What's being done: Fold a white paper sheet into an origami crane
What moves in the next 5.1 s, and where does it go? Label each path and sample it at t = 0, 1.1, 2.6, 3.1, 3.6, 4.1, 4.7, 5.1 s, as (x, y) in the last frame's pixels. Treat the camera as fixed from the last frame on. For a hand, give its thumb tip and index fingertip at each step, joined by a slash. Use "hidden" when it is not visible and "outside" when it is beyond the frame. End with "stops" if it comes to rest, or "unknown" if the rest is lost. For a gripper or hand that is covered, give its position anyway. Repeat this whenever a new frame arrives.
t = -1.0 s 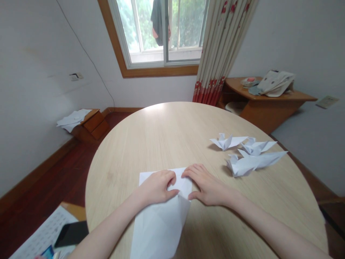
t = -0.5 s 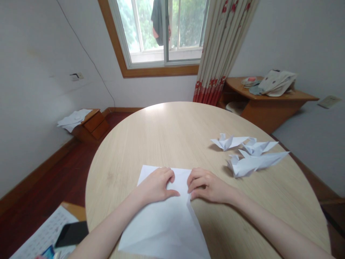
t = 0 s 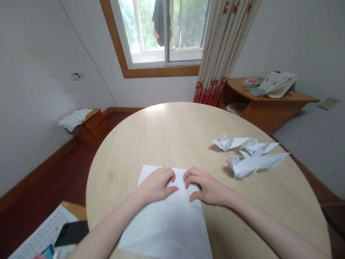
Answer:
white square paper sheet: (167, 209) (165, 180) (177, 164) (176, 164) (176, 159) (175, 157) (175, 156) (179, 157)
left hand: (177, 188)/(173, 184) (175, 181)/(175, 174) (165, 170)/(170, 160) (164, 170)/(170, 161) (184, 190)/(176, 164) (181, 186)/(173, 163) (174, 174)/(173, 165) (173, 171)/(174, 173)
right hand: (188, 201)/(186, 191) (187, 176)/(180, 170) (184, 197)/(174, 197) (187, 184)/(179, 169) (186, 180)/(179, 165) (187, 198)/(179, 168) (192, 173)/(184, 172) (196, 171)/(188, 172)

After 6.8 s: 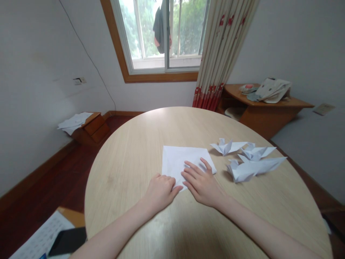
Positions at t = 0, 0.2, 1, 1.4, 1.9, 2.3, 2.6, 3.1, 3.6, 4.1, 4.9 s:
white square paper sheet: (183, 164) (183, 164) (181, 166) (180, 166) (176, 165) (173, 165) (172, 165) stops
left hand: (181, 186)/(172, 190) (180, 187)/(172, 190) (169, 197)/(165, 188) (165, 200)/(164, 189) (182, 214)/(172, 196) (183, 191)/(182, 184) (180, 189)/(183, 179) (179, 187)/(181, 178) stops
right hand: (185, 181)/(181, 177) (184, 182)/(180, 176) (183, 182)/(179, 175) (183, 182)/(179, 175) (185, 176)/(183, 158) (187, 172)/(186, 155) (191, 170)/(186, 156) (189, 170)/(194, 175) (188, 172)/(192, 176) (188, 179)/(192, 183) (187, 195)/(190, 197)

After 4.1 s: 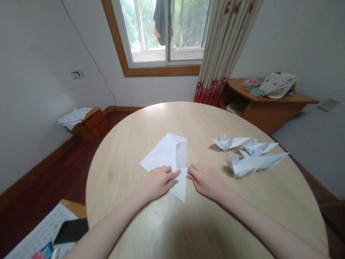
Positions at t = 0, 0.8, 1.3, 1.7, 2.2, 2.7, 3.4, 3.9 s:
left hand: (177, 180)/(180, 173) (177, 180)/(181, 173) (177, 179)/(180, 172) (176, 179)/(181, 172) (175, 177)/(180, 177) (175, 176)/(177, 177) (182, 185)/(181, 177) (185, 192)/(183, 179)
right hand: (188, 174)/(191, 178) (186, 189)/(190, 191) (186, 200)/(189, 200) (183, 193)/(190, 199) (190, 174)/(181, 172) (194, 175)/(178, 168) (189, 179)/(179, 173) (188, 174)/(183, 173)

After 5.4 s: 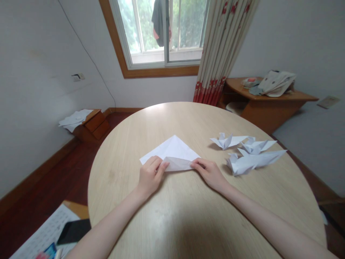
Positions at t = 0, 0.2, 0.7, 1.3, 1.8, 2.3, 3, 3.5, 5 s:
white square paper sheet: (172, 155) (172, 157) (170, 162) (168, 189) (171, 203) (169, 205) (178, 213) (177, 214) (180, 212)
left hand: (166, 161)/(163, 172) (168, 163)/(161, 175) (170, 164)/(158, 178) (177, 182)/(189, 207) (187, 198)/(191, 202) (181, 187)/(187, 187) (182, 195)/(191, 196) (190, 189)/(189, 193) (189, 194)/(191, 187)
right hand: (191, 163)/(191, 169) (190, 164)/(191, 169) (193, 160)/(194, 167) (190, 165)/(191, 172) (187, 170)/(189, 176) (186, 172)/(188, 177) (186, 175)/(179, 169) (185, 174)/(179, 168) (187, 174)/(183, 161)

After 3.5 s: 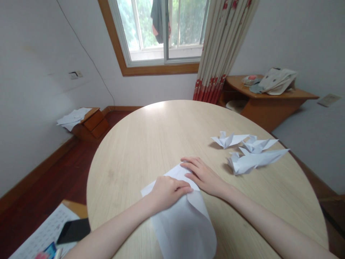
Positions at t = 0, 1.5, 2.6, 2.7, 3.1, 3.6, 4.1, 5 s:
left hand: (190, 188)/(190, 193) (189, 193)/(191, 187) (187, 188)/(188, 185) stops
right hand: (186, 173)/(179, 167) (187, 174)/(183, 160) (196, 181)/(189, 167) (198, 182)/(190, 169) (196, 180)/(192, 171) (193, 170)/(196, 174) (191, 160)/(193, 165) (190, 159)/(192, 163)

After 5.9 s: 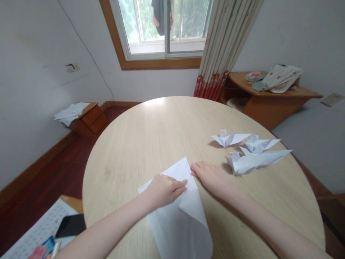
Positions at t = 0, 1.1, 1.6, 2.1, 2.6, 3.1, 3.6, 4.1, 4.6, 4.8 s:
white square paper sheet: (176, 209) (176, 209) (176, 207) (171, 205) (172, 205) (168, 200) (169, 190) (159, 177) (159, 163) (166, 157)
left hand: (184, 188)/(187, 184) (184, 187)/(187, 183) (179, 183)/(183, 177) (180, 182)/(171, 185) (176, 176)/(171, 180) (174, 173)/(170, 178) (169, 169)/(169, 170) (168, 168)/(174, 164) (171, 162)/(175, 154) (173, 158)/(177, 151)
right hand: (194, 172)/(196, 175) (199, 183)/(201, 184) (196, 173)/(196, 177) (188, 177)/(179, 173) (188, 174)/(189, 180) (187, 186)/(190, 188) (183, 179)/(176, 165) (185, 172)/(177, 167) (186, 173)/(179, 174) (185, 173)/(178, 174)

